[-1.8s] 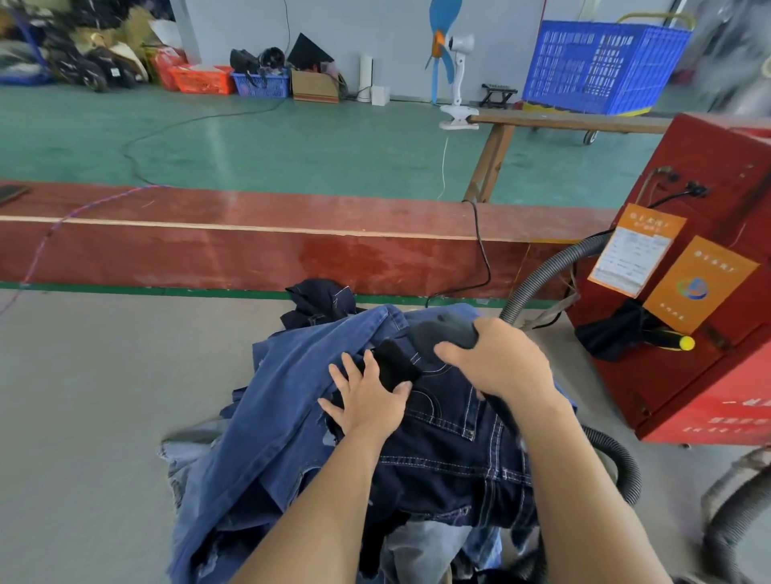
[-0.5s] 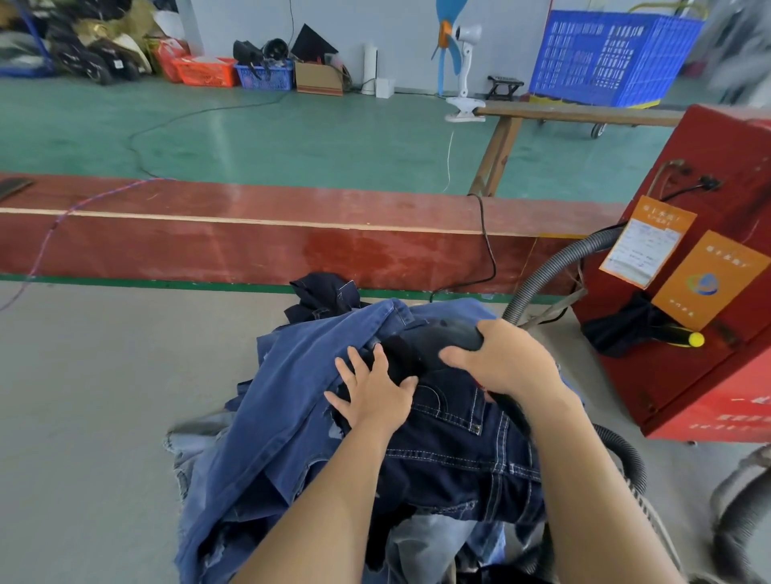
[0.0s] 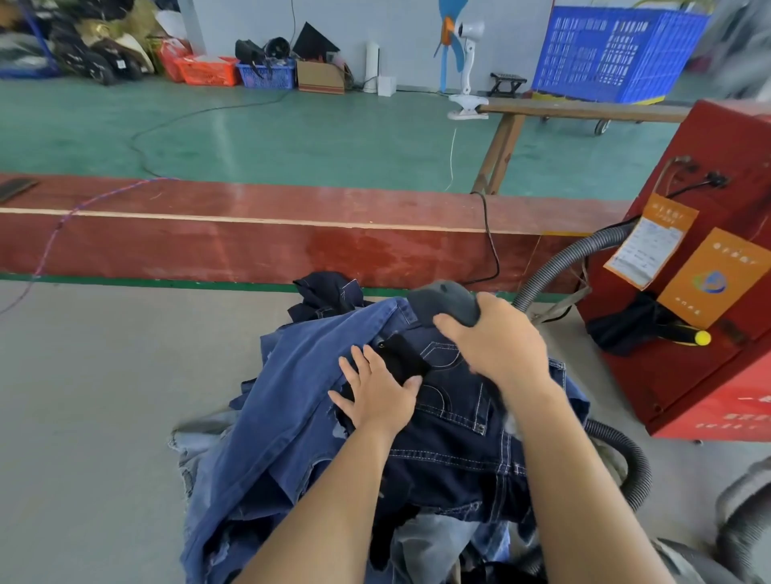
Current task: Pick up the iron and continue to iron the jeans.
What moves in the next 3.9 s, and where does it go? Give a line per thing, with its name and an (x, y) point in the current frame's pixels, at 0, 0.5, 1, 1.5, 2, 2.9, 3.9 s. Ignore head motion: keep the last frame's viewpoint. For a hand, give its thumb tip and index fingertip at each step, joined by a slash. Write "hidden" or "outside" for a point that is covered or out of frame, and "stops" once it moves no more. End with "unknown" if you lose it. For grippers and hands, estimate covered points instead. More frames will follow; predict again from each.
dark grey handheld iron with hose: (448, 305) (420, 315) (476, 306) (458, 333) (458, 309) (448, 327) (478, 324)
left hand: (413, 371)/(361, 342) (413, 371)/(361, 345) (392, 331)/(375, 337) (397, 356)/(393, 322) (397, 364)/(400, 330) (411, 364)/(421, 344) (413, 345)/(418, 322)
right hand: (439, 312)/(465, 322) (414, 324)/(436, 326) (465, 311)/(491, 324) (448, 339)/(485, 352) (448, 314)/(473, 328) (437, 334)/(468, 347) (470, 327)/(493, 343)

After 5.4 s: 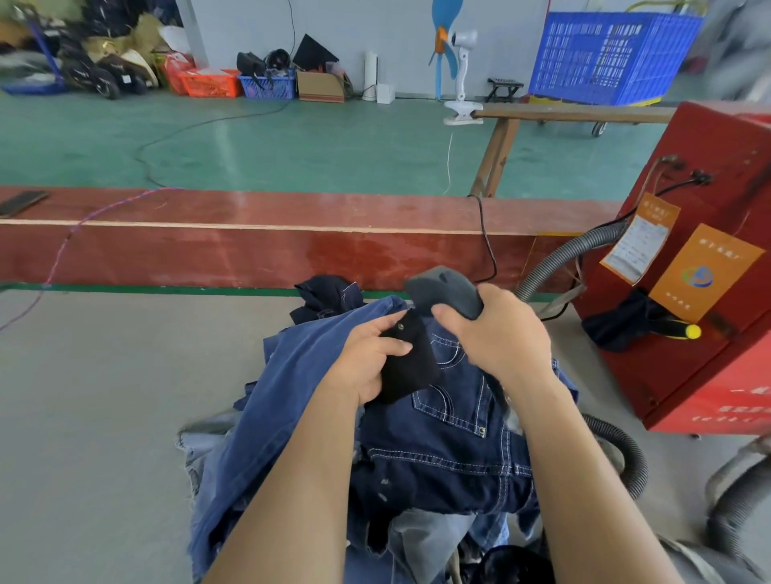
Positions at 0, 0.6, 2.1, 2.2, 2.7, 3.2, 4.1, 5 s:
dark grey handheld iron with hose: (448, 293) (464, 284) (546, 267) (548, 268) (536, 284) (475, 321) (503, 302) (477, 364)
dark denim shorts with white stitching: (442, 429) (441, 426) (400, 340) (393, 307) (333, 387) (331, 402) (333, 398) (336, 413)
left hand: (407, 353)/(418, 319) (405, 353)/(416, 317) (339, 194)/(354, 185) (348, 139)/(370, 124) (411, 338)/(434, 334) (405, 333)/(399, 341) (427, 330)/(419, 344) (451, 382)/(392, 335)
right hand: (434, 303)/(462, 315) (451, 292)/(479, 305) (531, 271)/(560, 302) (534, 271)/(563, 304) (522, 289)/(548, 316) (463, 328)/(488, 341) (491, 308)/(520, 326) (468, 368)/(502, 374)

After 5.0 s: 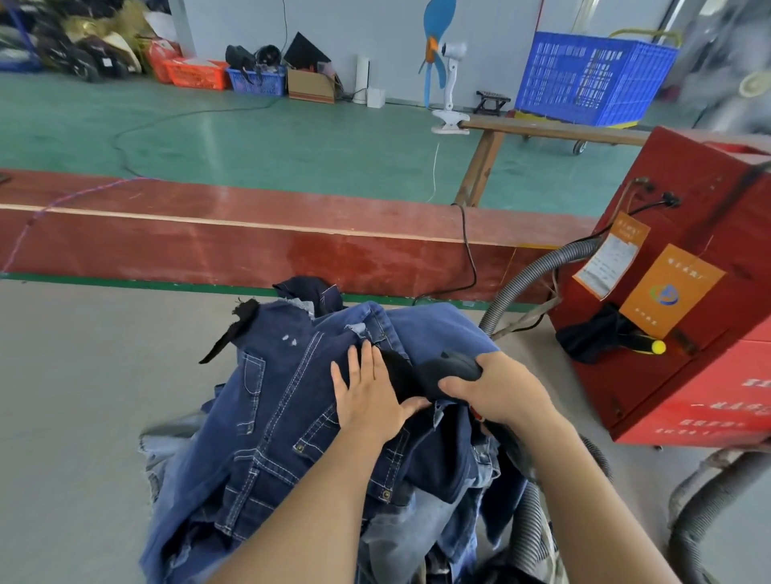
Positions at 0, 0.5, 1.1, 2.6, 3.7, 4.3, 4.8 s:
dark grey handheld iron with hose: (451, 373) (462, 331) (467, 328) (437, 370) (463, 335) (433, 376) (443, 354)
left hand: (425, 390)/(368, 341) (408, 370)/(371, 342) (412, 390)/(371, 340) (413, 393)/(360, 342) (403, 404)/(390, 359) (406, 416)/(359, 351) (407, 415)/(359, 351)
right hand: (442, 377)/(475, 384) (451, 335)/(475, 349) (457, 331)/(478, 345) (429, 374)/(460, 379) (452, 340)/(477, 356) (424, 382)/(453, 384) (432, 358)/(461, 369)

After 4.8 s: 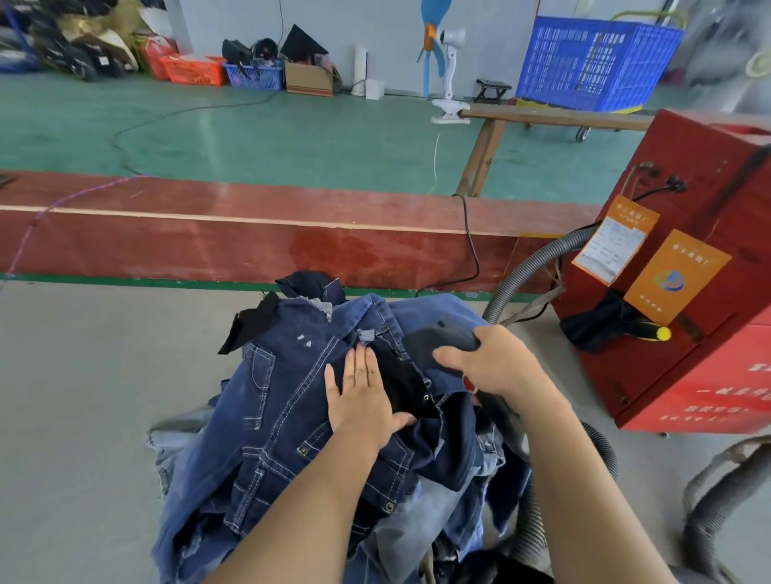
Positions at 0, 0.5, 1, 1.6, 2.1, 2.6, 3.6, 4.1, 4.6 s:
dark grey handheld iron with hose: (446, 344) (443, 311) (415, 352) (383, 359) (482, 297) (492, 284) (506, 287) (510, 288) (513, 278)
dark denim shorts with white stitching: (313, 419) (316, 417) (313, 419) (316, 415) (335, 417) (374, 357) hidden hidden (344, 324)
left hand: (411, 405)/(363, 343) (388, 366)/(356, 350) (389, 405)/(328, 376) (383, 429)/(329, 376) (335, 329)/(284, 328) (362, 275)/(369, 267) unknown
right hand: (435, 348)/(465, 358) (432, 317)/(454, 327) (408, 353)/(435, 350) (379, 367)/(404, 360) (467, 302)/(488, 321) (479, 286)/(501, 313) (493, 292)/(513, 318) (496, 293)/(518, 316) (499, 280)/(521, 307)

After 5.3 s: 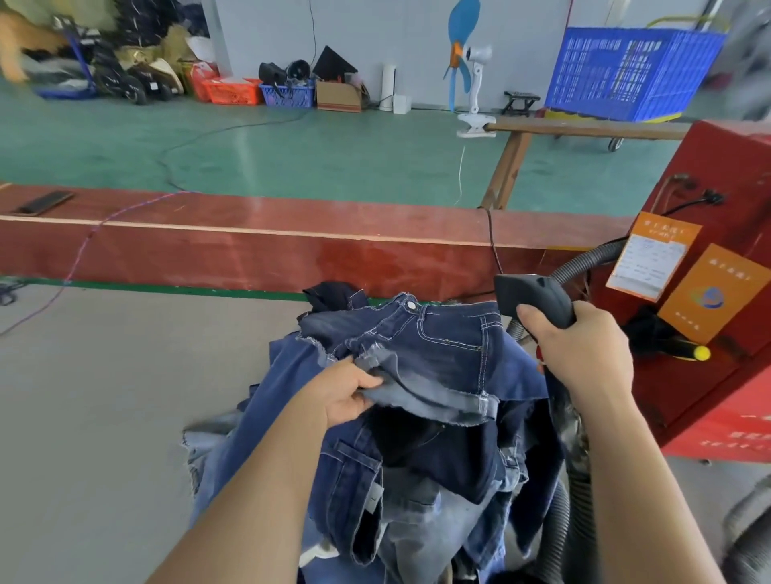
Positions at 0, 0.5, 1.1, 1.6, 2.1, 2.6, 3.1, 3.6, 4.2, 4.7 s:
dark grey handheld iron with hose: (537, 300) (494, 310) (451, 341) (456, 365) (427, 412) (384, 407) (415, 424) (361, 379) (408, 420) (451, 323)
dark denim shorts with white stitching: (416, 355) (399, 370) (399, 370) (395, 372) stops
left hand: (378, 387)/(389, 360) (320, 394)/(308, 350) (354, 419)/(369, 397) (424, 472)/(412, 413) (410, 501)/(405, 424) (406, 501)/(400, 428) (400, 504)/(405, 431) (397, 505)/(404, 426) (397, 506)/(404, 429) (356, 434)/(365, 413)
right hand: (524, 303)/(545, 328) (481, 315)/(507, 333) (441, 350)/(474, 365) (444, 373)/(479, 383) (421, 419)/(449, 407) (377, 415)/(407, 399) (409, 434)/(440, 421) (360, 394)/(390, 382) (404, 432)/(432, 416) (443, 339)/(473, 347)

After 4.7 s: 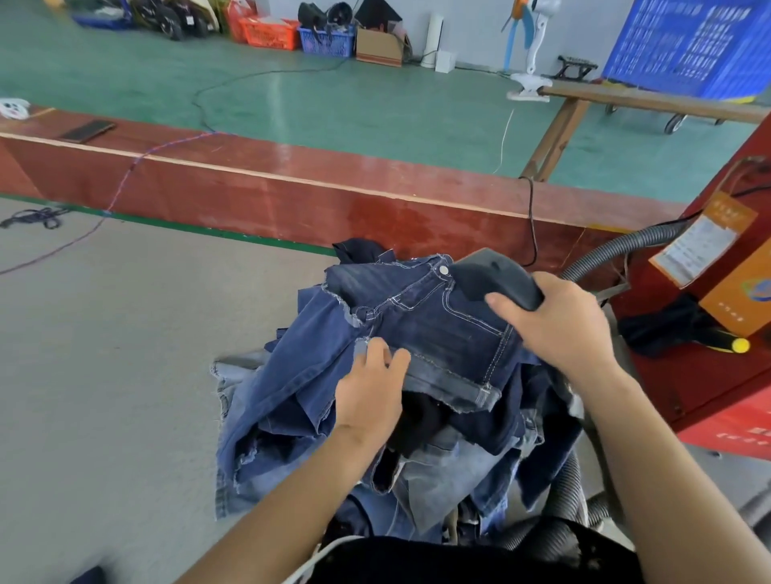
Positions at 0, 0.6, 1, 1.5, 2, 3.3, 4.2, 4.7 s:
dark grey handheld iron with hose: (499, 279) (524, 278) (550, 266) (544, 282) (532, 294) (453, 344) (454, 352) (462, 322)
dark denim shorts with white stitching: (426, 329) (429, 324) (444, 321) (434, 322) (434, 324) (425, 321) stops
left hand: (387, 377)/(397, 359) (388, 400)/(397, 382) (421, 276)/(424, 279) (439, 352)/(444, 336) (474, 394)/(463, 334) (453, 436)/(451, 354) (445, 436)/(446, 365) (443, 431)/(455, 352)
right hand: (488, 293)/(518, 305) (513, 288)/(540, 304) (539, 275)/(566, 297) (533, 290)/(559, 309) (520, 304)/(554, 321) (449, 349)/(473, 343) (447, 349)/(479, 353) (454, 325)/(494, 331)

